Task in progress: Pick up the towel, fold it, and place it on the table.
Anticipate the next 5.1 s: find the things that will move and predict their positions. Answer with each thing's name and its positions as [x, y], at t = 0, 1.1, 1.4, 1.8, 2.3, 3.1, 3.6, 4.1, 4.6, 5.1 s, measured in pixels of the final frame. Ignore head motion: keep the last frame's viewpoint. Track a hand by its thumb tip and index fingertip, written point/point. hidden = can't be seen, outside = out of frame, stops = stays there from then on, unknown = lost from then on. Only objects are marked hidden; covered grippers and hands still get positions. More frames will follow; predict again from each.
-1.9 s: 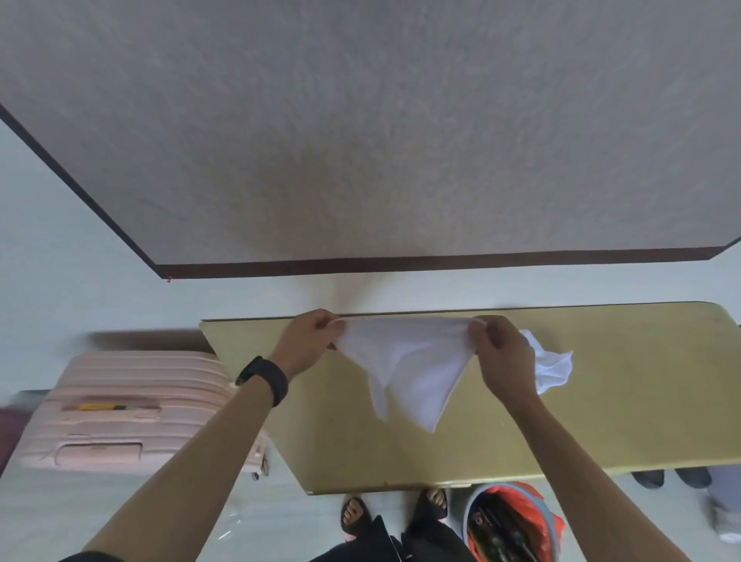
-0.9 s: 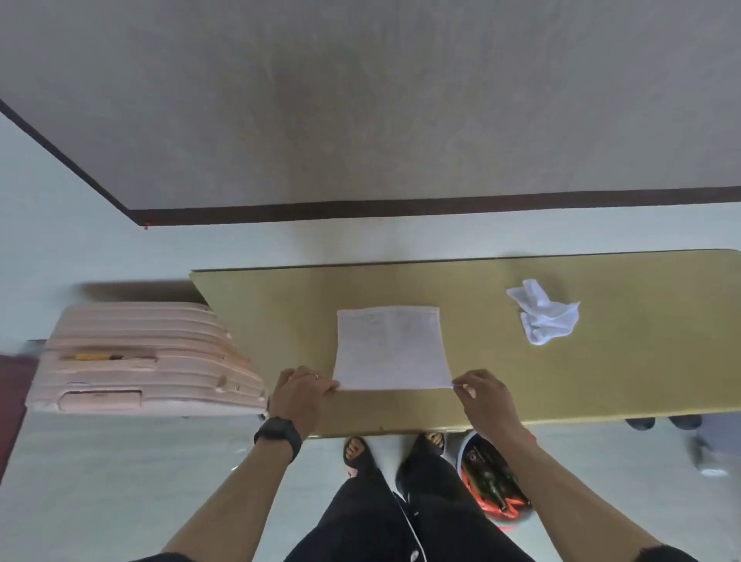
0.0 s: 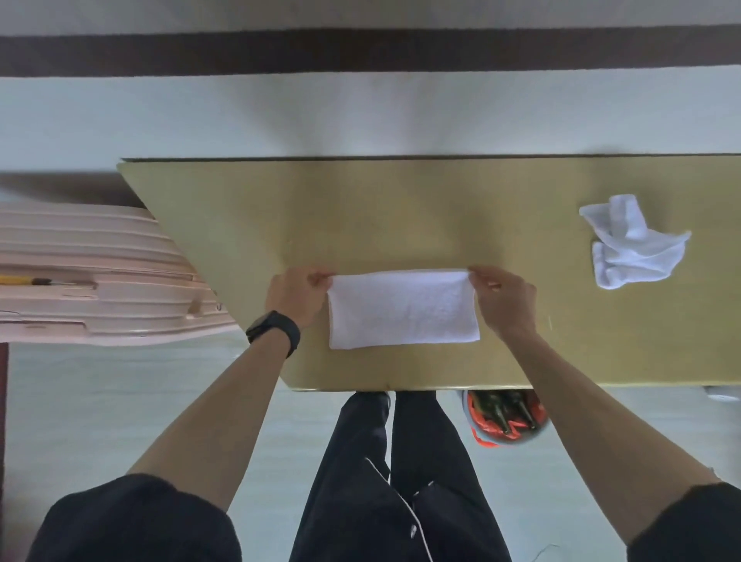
white towel: [403, 308] [408, 309] [409, 308] [411, 307] [403, 310] [392, 271] [392, 322] [386, 304] [389, 290] [389, 289]
left hand: [325, 276]/[334, 269] [376, 268]/[377, 277] [370, 265]/[378, 272] [379, 274]/[377, 264] [384, 313]/[363, 281] [378, 337]/[375, 314] [349, 376]/[366, 380] [363, 319]/[362, 314] [361, 255]/[360, 250] [365, 262]/[356, 244]
right hand: [477, 275]/[470, 268] [454, 274]/[452, 274] [454, 270]/[452, 271] [465, 271]/[460, 267] [441, 311]/[456, 276] [410, 358]/[416, 319] [423, 387]/[407, 377] [415, 320]/[411, 314] [420, 255]/[416, 250] [424, 256]/[432, 238]

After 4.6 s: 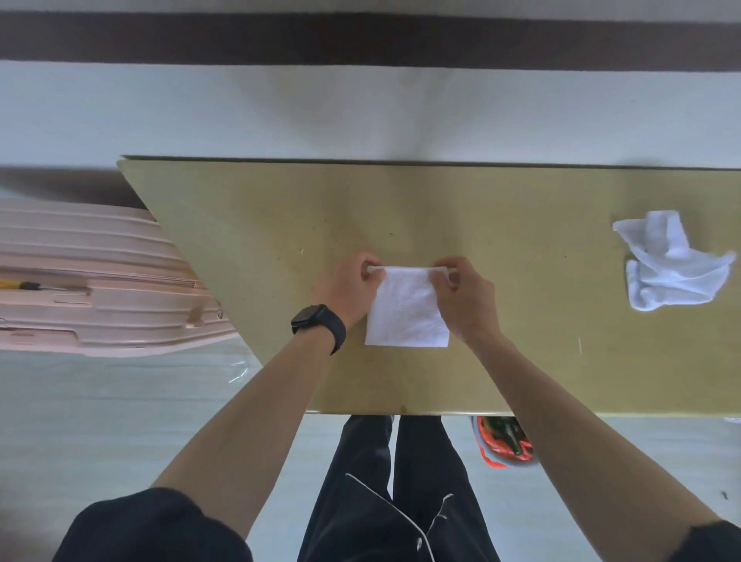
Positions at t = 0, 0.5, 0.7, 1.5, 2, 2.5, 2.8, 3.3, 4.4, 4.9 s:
white towel: [408, 306] [409, 300] [411, 297] [438, 318] [450, 324] [421, 489] hidden hidden hidden hidden
left hand: [379, 267]/[377, 261] [383, 275]/[373, 255] [400, 305]/[393, 268] [409, 318]/[383, 322] [409, 309]/[406, 315] [352, 403]/[344, 392] outside unknown
right hand: [443, 269]/[438, 264] [448, 271]/[456, 252] [425, 306]/[435, 271] [446, 299]/[496, 281] [462, 311]/[465, 305] [412, 350]/[406, 348] outside unknown

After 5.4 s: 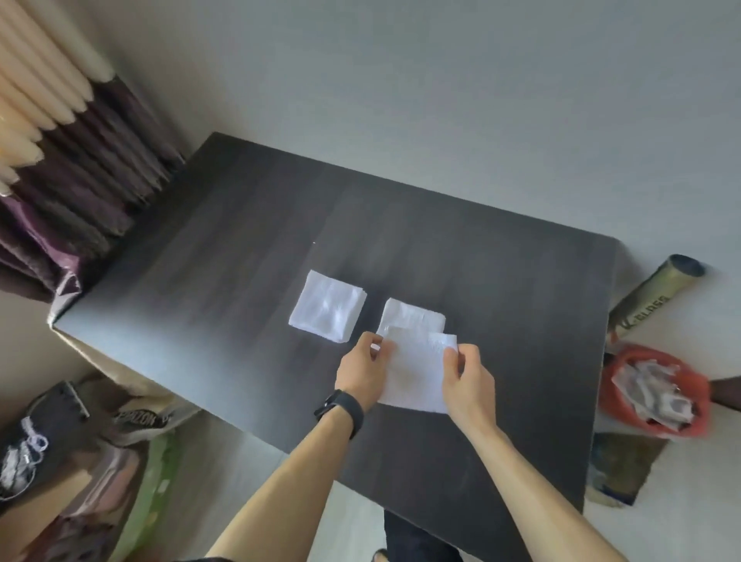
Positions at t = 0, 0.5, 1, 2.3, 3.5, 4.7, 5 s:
white towel: [416, 369] [408, 311] [400, 302] [504, 482] hidden hidden hidden
left hand: [387, 338]/[384, 344] [387, 305]/[385, 311] [394, 316]/[389, 289] outside unknown
right hand: [454, 349]/[451, 362] [440, 319]/[437, 328] [431, 328]/[444, 316] outside unknown

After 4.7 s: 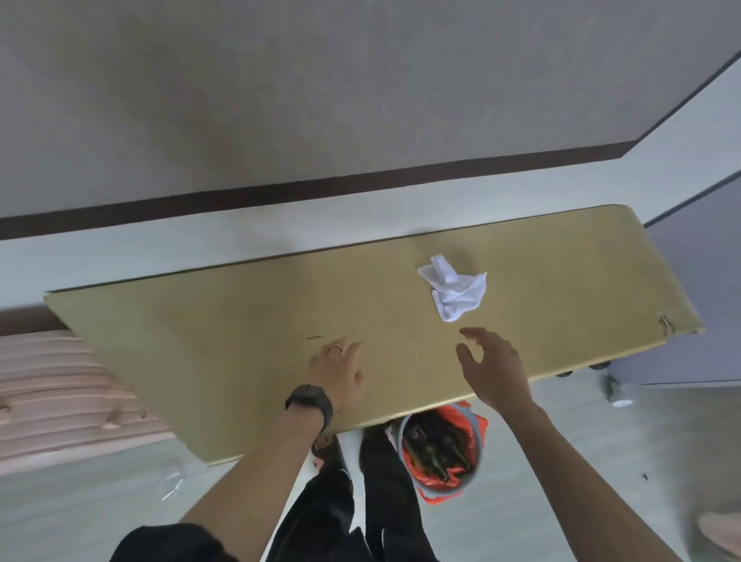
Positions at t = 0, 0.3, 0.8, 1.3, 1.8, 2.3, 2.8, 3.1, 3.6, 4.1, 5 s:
white towel: [453, 290] [453, 290] [434, 296] [385, 306] [353, 254] [345, 297] [347, 342] [339, 315] [344, 328] [346, 337] [345, 337]
left hand: [360, 368]/[361, 340] [370, 350]/[364, 314] [372, 339]/[372, 297] [362, 283]/[353, 287] [282, 210]/[286, 213] [264, 304]/[269, 303] [275, 302]/[272, 305] [280, 289]/[281, 293] [292, 346]/[282, 343] [293, 369]/[287, 366] [299, 366]/[283, 362]
right hand: [461, 350]/[460, 334] [455, 306]/[455, 288] [435, 311]/[435, 313] [408, 276]/[410, 276] [414, 220]/[411, 226] [423, 283]/[420, 288] [400, 284]/[400, 283] [386, 267]/[385, 268] [399, 320]/[403, 316] [405, 332]/[406, 334] [399, 339]/[408, 328]

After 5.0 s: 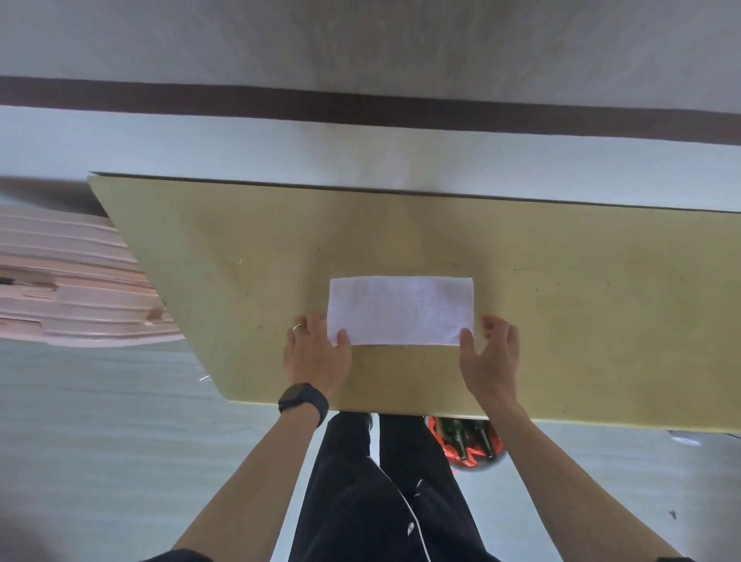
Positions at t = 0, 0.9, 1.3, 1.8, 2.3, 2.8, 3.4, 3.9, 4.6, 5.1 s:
white towel: [401, 311] [400, 301] [390, 293] [377, 344] [372, 333] [372, 319] [372, 319] [375, 318] [373, 320] [202, 359]
left hand: [340, 331]/[324, 320] [384, 293]/[377, 263] [376, 308]/[390, 289] [332, 394]/[353, 392] [353, 352]/[346, 349] [347, 283]/[347, 280] [366, 320]/[360, 284] [355, 310]/[330, 304] [356, 314]/[338, 311] [57, 320]/[131, 359]
right hand: [466, 333]/[481, 322] [426, 326]/[449, 299] [410, 369]/[418, 342] [410, 413]/[397, 402] [401, 355]/[399, 348] [404, 287]/[403, 284] [381, 322]/[396, 290] [389, 311]/[426, 297] [393, 310]/[395, 304] [260, 271]/[286, 295]

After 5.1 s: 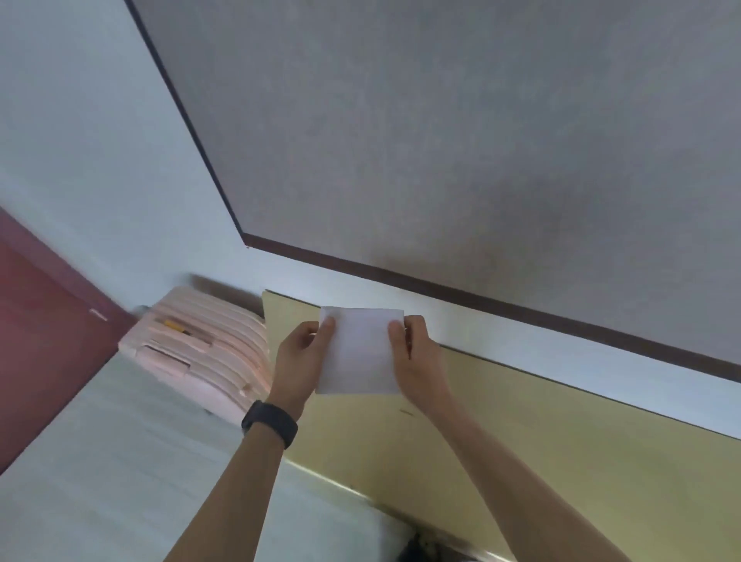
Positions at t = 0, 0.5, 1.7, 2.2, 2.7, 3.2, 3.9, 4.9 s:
white towel: [360, 351] outside hidden hidden hidden hidden hidden hidden
left hand: [331, 317]/[332, 345] outside unknown
right hand: [396, 322]/[398, 337] outside unknown

